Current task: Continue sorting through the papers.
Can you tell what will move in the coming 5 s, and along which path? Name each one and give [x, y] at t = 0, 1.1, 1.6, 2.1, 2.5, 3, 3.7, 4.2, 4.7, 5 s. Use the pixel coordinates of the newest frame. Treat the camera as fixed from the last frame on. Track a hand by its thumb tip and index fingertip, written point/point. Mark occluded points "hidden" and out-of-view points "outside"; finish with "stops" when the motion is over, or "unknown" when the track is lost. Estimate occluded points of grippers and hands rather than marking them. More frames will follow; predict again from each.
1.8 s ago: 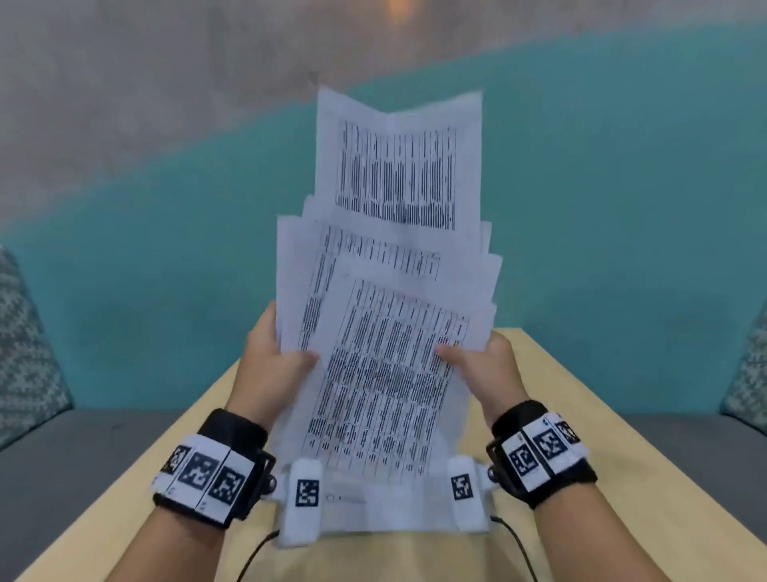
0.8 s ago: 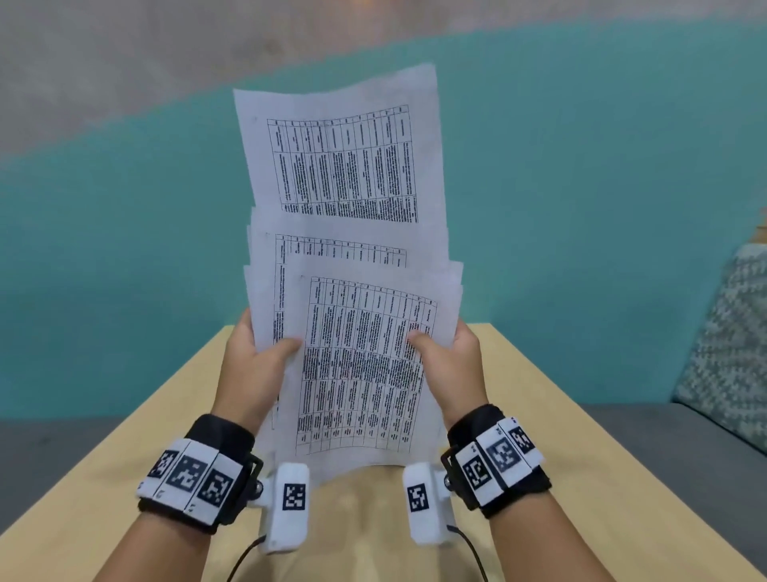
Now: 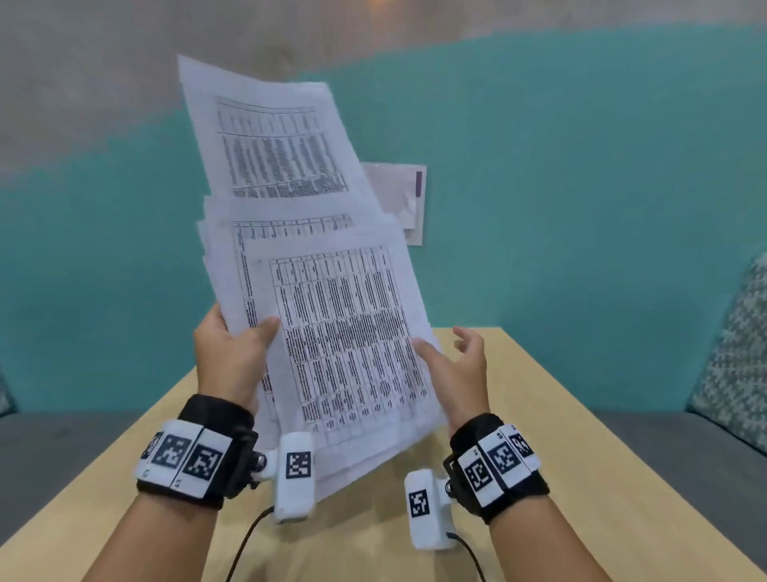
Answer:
stack of printed papers: [314, 288] [326, 297] [346, 320] [353, 328] [388, 331] [398, 391] [411, 370] [418, 371] [400, 375] [400, 380]
left hand: [278, 319]/[264, 292] [289, 303]/[284, 298] [225, 278]/[237, 281] [203, 276]/[238, 271] [185, 276]/[184, 281] [280, 409]/[285, 365] [296, 380]/[292, 336] [277, 391]/[274, 380] [270, 338]/[264, 341] [270, 382]/[275, 354]
right hand: [416, 338]/[450, 326] [409, 378]/[396, 369] [437, 378]/[432, 362] [435, 378]/[430, 361] [480, 367]/[475, 348] [482, 375]/[471, 338] [479, 367]/[487, 347] [488, 373]/[492, 352] [478, 383]/[474, 364] [480, 385]/[474, 365]

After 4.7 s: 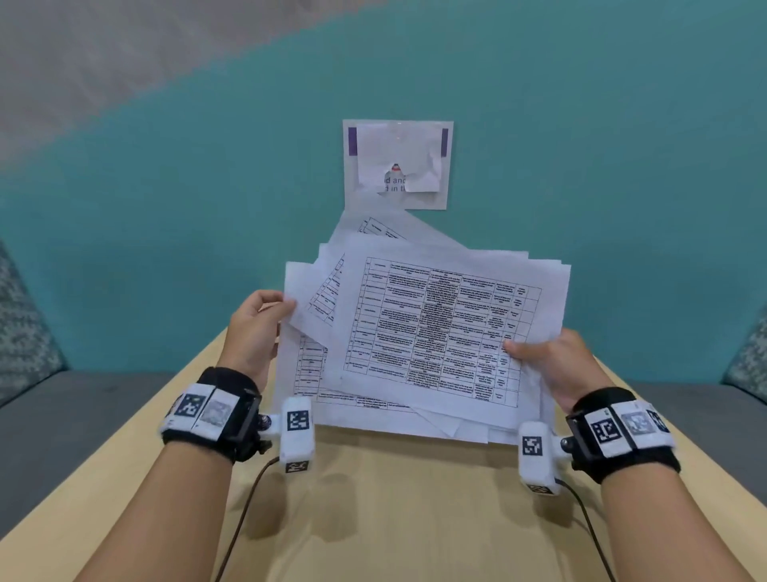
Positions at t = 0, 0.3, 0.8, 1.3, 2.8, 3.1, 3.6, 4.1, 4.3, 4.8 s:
stack of printed papers: [425, 336] [425, 342] [429, 342] [415, 334] [380, 265] [348, 251] [403, 307] [403, 309] [414, 304] [425, 301]
left hand: [295, 299]/[290, 301] [297, 341]/[301, 314] [296, 343]/[300, 310] [296, 294]/[283, 283] [346, 300]/[313, 279] [313, 283]/[274, 255] [330, 314]/[336, 271] [338, 313]/[338, 276] [342, 300]/[343, 264] [351, 304]/[352, 272]
right hand: [506, 346]/[501, 327] [507, 347]/[502, 328] [506, 344]/[502, 325] [495, 346]/[490, 321] [433, 313]/[434, 306] [489, 295]/[492, 278] [463, 308]/[463, 290] [458, 292]/[461, 273] [512, 246]/[518, 249] [508, 231]/[525, 218]

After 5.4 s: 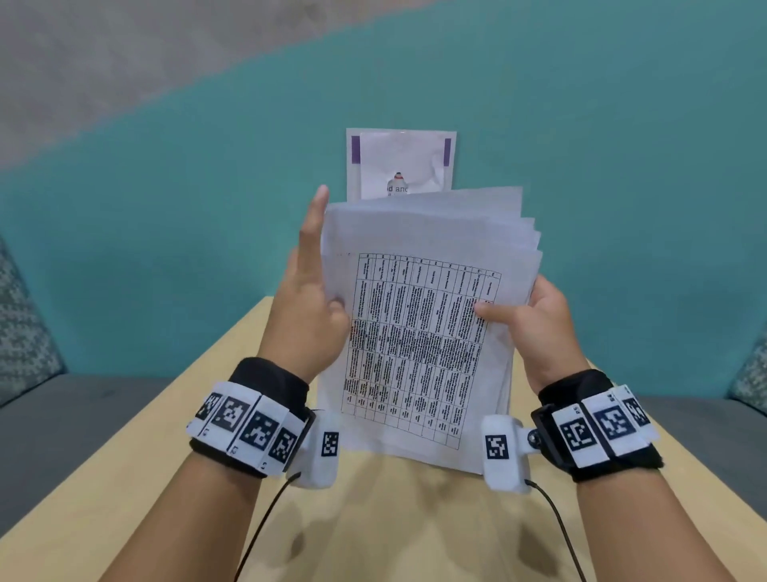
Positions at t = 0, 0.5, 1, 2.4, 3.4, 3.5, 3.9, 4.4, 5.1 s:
stack of printed papers: [422, 326] [421, 332] [420, 330] [428, 339] [418, 339] [415, 332] [416, 340] stops
left hand: [333, 299]/[325, 192] [326, 297]/[353, 214] [368, 317]/[354, 281] [371, 320]/[366, 289] [358, 313]/[356, 283] [357, 310]/[352, 280] [341, 291]/[353, 224] [353, 294]/[323, 249] [352, 318]/[359, 297]
right hand: [476, 310]/[488, 276] [478, 312]/[484, 278] [480, 308]/[511, 246] [508, 289]/[526, 200] [465, 327]/[470, 296] [459, 323]/[465, 297] [459, 327]/[462, 304] [463, 326]/[468, 303] [479, 338]/[473, 302]

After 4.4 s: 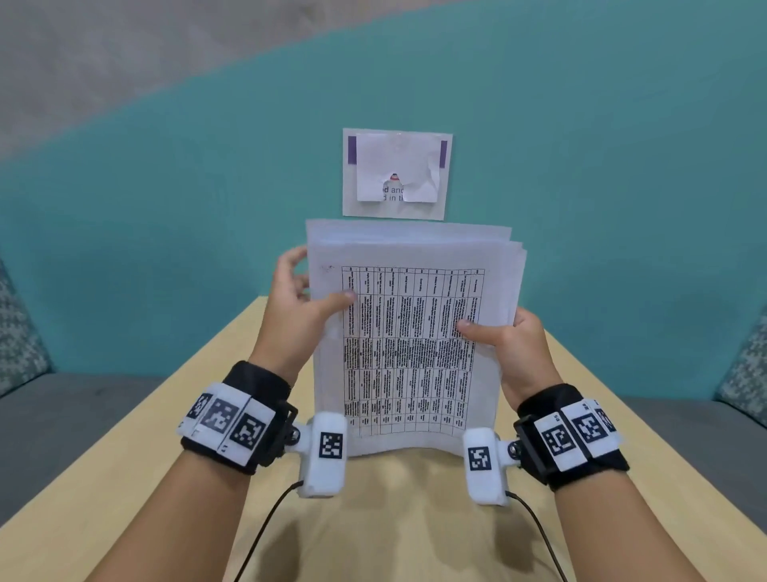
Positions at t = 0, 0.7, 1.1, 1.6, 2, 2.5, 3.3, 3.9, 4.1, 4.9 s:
stack of printed papers: [410, 338] [409, 344] [410, 345] [366, 310] [359, 263] [431, 302] [403, 359] [406, 354] [405, 363] [390, 341]
left hand: [349, 295]/[319, 250] [348, 319]/[354, 298] [348, 318]/[353, 292] [310, 309]/[295, 282] [304, 297]/[285, 285] [248, 250]/[262, 261] [326, 342]/[332, 317] [322, 350]/[332, 324] [327, 358]/[337, 333] [319, 341]/[322, 311]
right hand: [458, 328]/[464, 305] [474, 340]/[468, 304] [470, 333]/[465, 300] [449, 332]/[459, 301] [432, 307]/[429, 288] [500, 312]/[501, 297] [479, 343]/[476, 320] [491, 347]/[486, 327] [485, 364]/[477, 341] [480, 346]/[487, 330]

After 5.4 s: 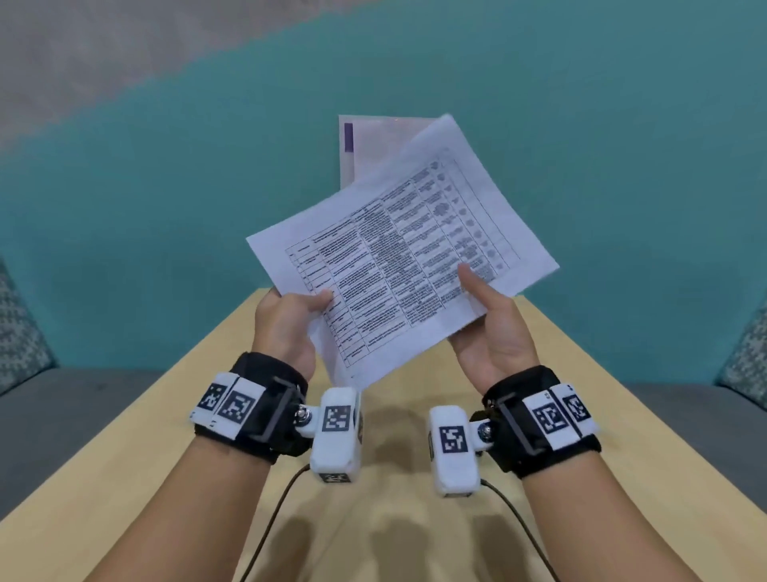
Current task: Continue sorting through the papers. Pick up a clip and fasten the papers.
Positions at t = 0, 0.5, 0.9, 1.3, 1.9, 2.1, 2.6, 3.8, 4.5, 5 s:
stack of printed papers: [399, 248] [436, 292] [408, 314] [404, 336] [407, 327] [406, 331] [407, 325] [307, 366] [312, 363] [305, 368]
black binder clip: hidden hidden hidden hidden hidden hidden hidden outside [118, 474] [183, 259]
left hand: [330, 303]/[323, 283] [280, 244]/[274, 248] [360, 305]/[352, 275] [354, 307]/[353, 286] [359, 304]/[353, 286] [362, 318]/[353, 295] [357, 324]/[356, 301] outside [112, 465]/[92, 440] [189, 274]/[94, 187]
right hand: [455, 272]/[448, 267] [479, 284]/[494, 266] [448, 292]/[456, 275] [455, 314]/[451, 294] [461, 320]/[457, 294] [457, 335]/[453, 306] [453, 329]/[454, 303] [347, 349]/[350, 331] [353, 350]/[352, 328] [354, 348]/[349, 322]

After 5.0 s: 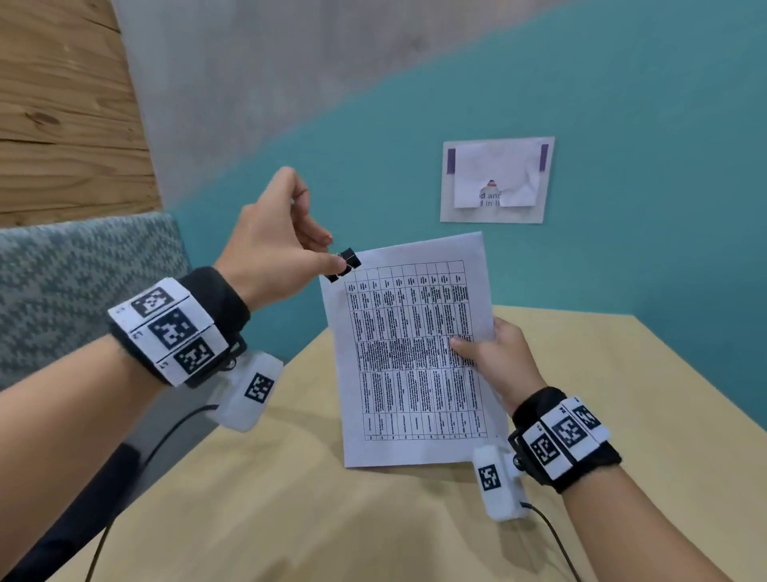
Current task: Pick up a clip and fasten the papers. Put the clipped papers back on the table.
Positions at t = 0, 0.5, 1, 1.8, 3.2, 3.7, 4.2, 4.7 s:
stack of printed papers: [411, 354] [401, 352] [391, 352] [396, 354] [404, 372] [421, 348] [479, 427] [486, 472]
black binder clip: [343, 264] [361, 239] [382, 238] [438, 237] [445, 238] [467, 215] [536, 337] [538, 405]
left hand: [346, 274]/[303, 218] [351, 245]/[326, 215] [363, 231]/[328, 198] [436, 236]/[433, 187] [468, 271]/[460, 219] [433, 250]/[406, 183] [397, 405]/[405, 370] [433, 474]/[431, 437]
right hand: [452, 343]/[448, 320] [441, 334]/[437, 314] [440, 333]/[433, 314] [441, 333]/[435, 319] [451, 341]/[444, 326] [461, 326]/[462, 303] [551, 421]/[549, 409] [525, 466]/[535, 449]

